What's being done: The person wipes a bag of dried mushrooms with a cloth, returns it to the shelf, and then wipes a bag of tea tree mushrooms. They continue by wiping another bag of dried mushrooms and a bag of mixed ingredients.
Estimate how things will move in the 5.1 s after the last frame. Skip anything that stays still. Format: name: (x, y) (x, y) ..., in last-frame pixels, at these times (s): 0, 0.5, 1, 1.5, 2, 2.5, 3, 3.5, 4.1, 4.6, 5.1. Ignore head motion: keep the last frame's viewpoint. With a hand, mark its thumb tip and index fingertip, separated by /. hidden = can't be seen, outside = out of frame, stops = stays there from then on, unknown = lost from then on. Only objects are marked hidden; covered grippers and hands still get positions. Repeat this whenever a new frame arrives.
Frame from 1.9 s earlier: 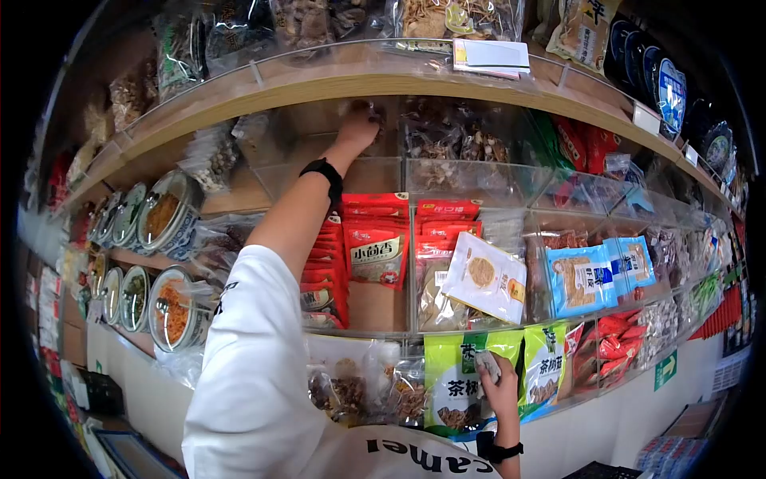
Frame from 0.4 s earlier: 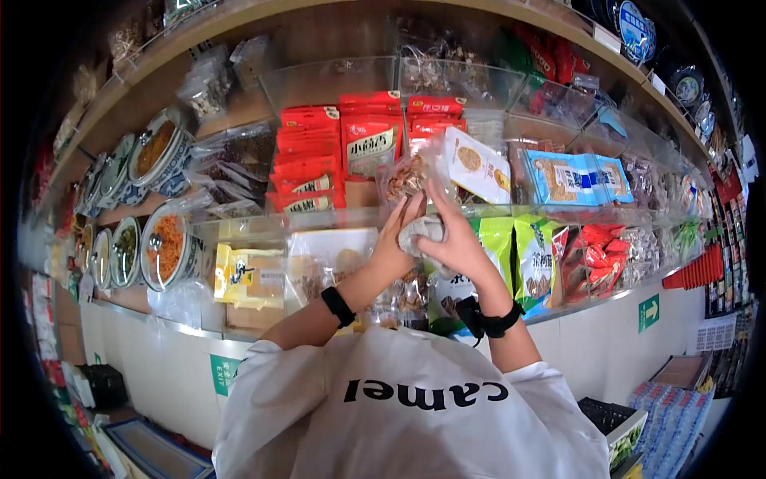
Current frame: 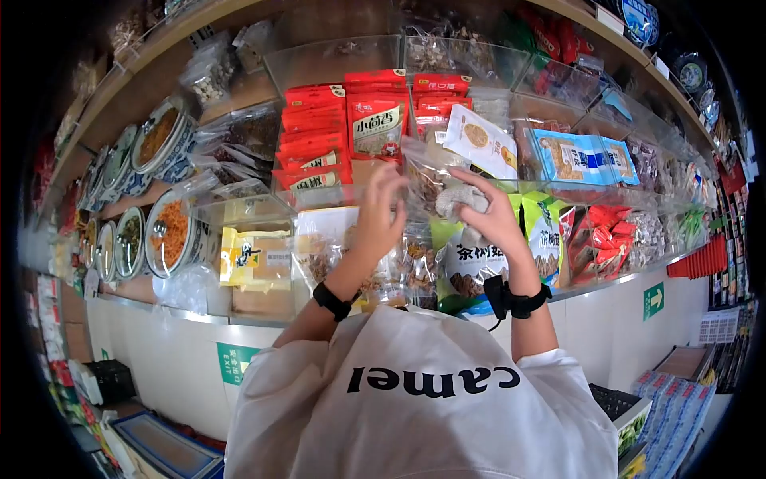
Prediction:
gray cloth: (460, 201) (467, 199) (414, 190) (494, 181) (432, 220) (445, 238) (466, 194) (436, 218) (477, 191) stops
clear zip bag of dried mushrooms: (426, 177) (414, 203) (413, 236) (413, 220) (405, 247) (407, 250) (405, 226) (409, 243) (392, 228) stops
left hand: (408, 210)/(413, 184) (395, 169)/(411, 173) (398, 187)/(416, 182) (394, 187)/(418, 190) (411, 217)/(409, 214) (415, 211)/(413, 208) (408, 197)/(409, 194) (407, 216)/(411, 206) (390, 197)/(389, 197) (389, 201)/(391, 205) (389, 204)/(392, 205)
right hand: (461, 204)/(456, 168) (459, 193)/(469, 174) (413, 201)/(416, 174) (501, 172)/(511, 156) (429, 230)/(432, 187) (436, 213)/(450, 199) (457, 203)/(470, 169) (430, 226)/(436, 207) (460, 171)/(473, 159) (465, 177)/(463, 148) (467, 180)/(467, 154)

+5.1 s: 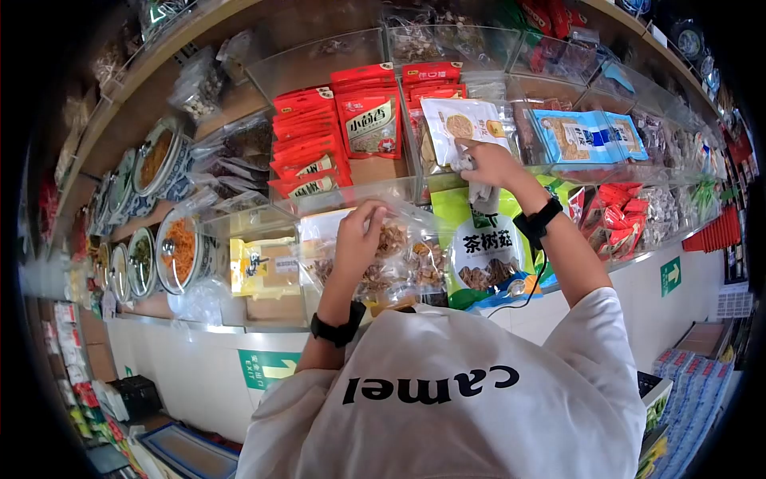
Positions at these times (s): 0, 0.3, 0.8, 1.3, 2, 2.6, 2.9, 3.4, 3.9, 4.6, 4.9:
gray cloth: (479, 183) (464, 162) (478, 151) (447, 182) (406, 238) (409, 237) (409, 240) (417, 235) (463, 211) (454, 242) (397, 282)
clear zip bag of dried mushrooms: (393, 235) (389, 231) (385, 222) (387, 222) (385, 247) (386, 249) (383, 245) (379, 234) (367, 227) (373, 251) (369, 280)
left hand: (382, 206)/(387, 207) (381, 200)/(384, 201) (369, 187)/(375, 187) (375, 193)/(380, 185) (390, 198)/(392, 195) (387, 201)/(384, 203) (382, 198)/(379, 202) (380, 189)/(369, 193) (345, 184)/(338, 190) (358, 212)/(355, 210) (370, 257)/(366, 250)
right hand: (466, 172)/(463, 144) (463, 158)/(466, 133) (471, 150)/(505, 122) (456, 150)/(482, 131) (413, 215)/(414, 200) (418, 224)/(417, 205) (424, 226)/(427, 212) (424, 230)/(427, 215) (482, 211)/(479, 191) (458, 234)/(466, 197) (406, 279)/(407, 261)

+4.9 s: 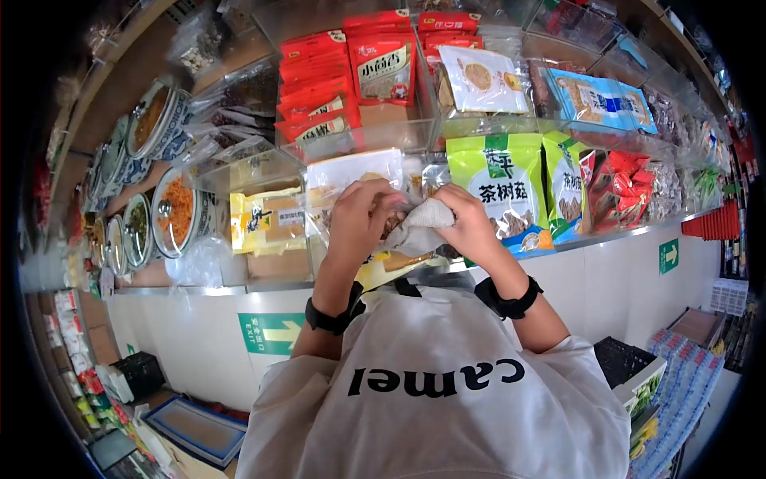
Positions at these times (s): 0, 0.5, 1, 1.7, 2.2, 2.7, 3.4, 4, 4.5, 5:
gray cloth: (421, 224) (398, 237) (442, 188) (469, 180) (422, 202) (425, 191) (425, 159) (414, 167) (428, 163) (419, 172)
clear zip bag of dried mushrooms: (393, 219) (358, 241) (359, 222) (384, 215) (390, 217) (386, 204) (376, 180) (366, 187) (379, 197) (381, 197)
left hand: (395, 194)/(390, 187) (360, 220)/(371, 218) (324, 195)/(341, 185) (346, 183)/(366, 176) (391, 175)/(404, 169) (385, 178)/(393, 175) (349, 172)/(363, 155) (356, 181)/(379, 167) (372, 189)/(375, 171) (392, 192)/(379, 181)
right hand: (431, 221)/(433, 200) (421, 228)/(407, 212) (467, 192)/(462, 169) (508, 183)/(485, 150) (438, 181)/(439, 157) (456, 173)/(452, 152) (435, 165)/(436, 144) (419, 216)/(400, 183) (431, 180)/(430, 150) (416, 185)/(420, 160)

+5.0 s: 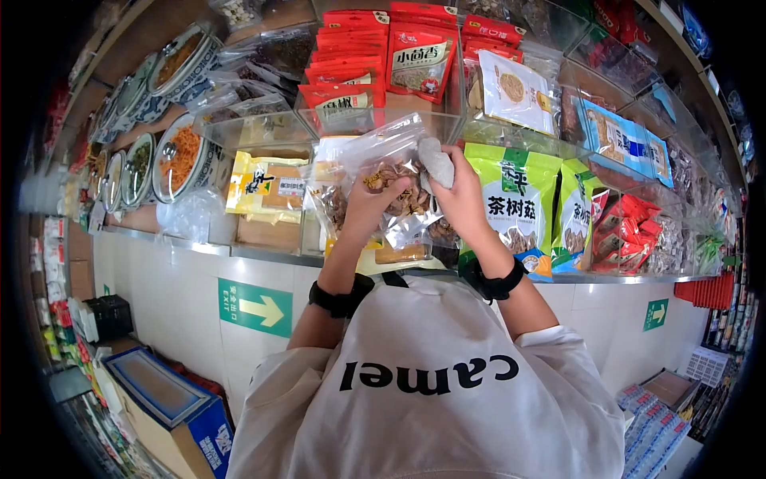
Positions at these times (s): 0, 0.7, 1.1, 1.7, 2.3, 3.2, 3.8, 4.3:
gray cloth: (436, 162) (483, 131) (447, 183) (392, 175) (469, 171) (482, 207) (516, 199) (517, 199)
clear zip bag of dried mushrooms: (390, 180) (383, 184) (393, 188) (356, 161) (375, 171) (368, 186) (423, 198) (436, 208)
left hand: (403, 176)/(391, 163) (392, 176)/(389, 164) (398, 178)/(401, 170) (359, 160)/(384, 154) (350, 159)/(379, 153) (345, 168)/(358, 165) (419, 181)/(403, 153) (398, 121)/(398, 100)
right hand: (429, 174)/(439, 150) (479, 139)/(493, 116) (421, 187)/(431, 167) (412, 225)/(385, 189) (472, 189)/(471, 150) (506, 209)/(504, 182) (541, 201)/(546, 176) (533, 201)/(539, 176)

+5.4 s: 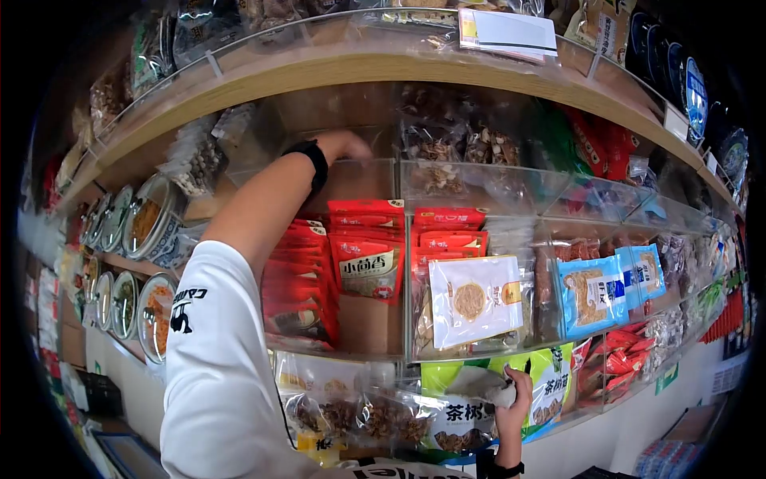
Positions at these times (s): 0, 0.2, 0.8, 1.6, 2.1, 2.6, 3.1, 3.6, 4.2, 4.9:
gray cloth: (497, 390) (494, 392) (485, 388) (467, 401) (464, 417) (503, 379) (468, 245) (478, 256) (419, 408) (370, 465)
clear zip bag of dried mushrooms: hidden hidden (349, 133) (382, 109) (403, 138) (418, 151) (419, 165) (443, 233) (379, 390) (358, 441)
left hand: (369, 164)/(364, 159) (362, 172)/(356, 163) (387, 152)/(385, 156) (409, 113)/(387, 86) (481, 171)/(446, 110) (485, 221)/(470, 157) (477, 243)/(493, 230) (372, 260)/(359, 235) (366, 371)/(384, 350) (349, 427)/(375, 408)
right hand: (496, 390)/(508, 369) (494, 391)/(505, 372) (491, 389)/(498, 368) (480, 405)/(487, 382) (476, 417)/(485, 398) (510, 369)/(539, 336) (475, 207)/(462, 174) (517, 239)/(497, 206) (447, 393)/(447, 360) (382, 460)/(360, 453)

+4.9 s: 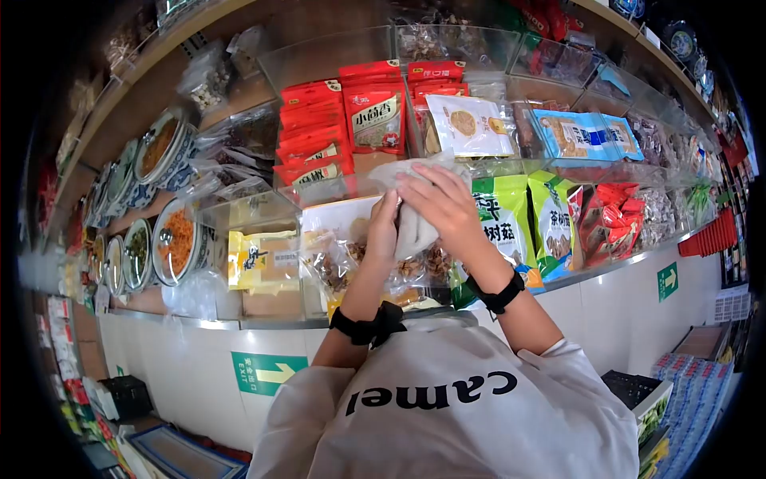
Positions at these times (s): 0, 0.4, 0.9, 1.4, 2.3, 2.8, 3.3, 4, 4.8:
gray cloth: (415, 210) (486, 180) (428, 220) (433, 232) (431, 236) (438, 241) (469, 239) (405, 252) (447, 226)
clear zip bag of dried mushrooms: (397, 206) (408, 221) (402, 240) (404, 249) (401, 253) (409, 255) (358, 227) (387, 202) (404, 241)
left hand: (389, 183)/(407, 174) (389, 183)/(406, 173) (406, 210)/(410, 195) (402, 202)/(397, 201) (405, 222)/(408, 211) (414, 214)/(415, 211) (313, 193)/(327, 190) (342, 187)/(362, 182) (358, 194)/(380, 193)
right hand: (424, 207)/(405, 182) (480, 176)/(491, 142) (430, 210)/(425, 172) (442, 219)/(440, 192) (426, 239)/(425, 195) (436, 239)/(441, 207) (467, 239)/(469, 213) (410, 258)/(392, 246) (439, 223)/(450, 189)

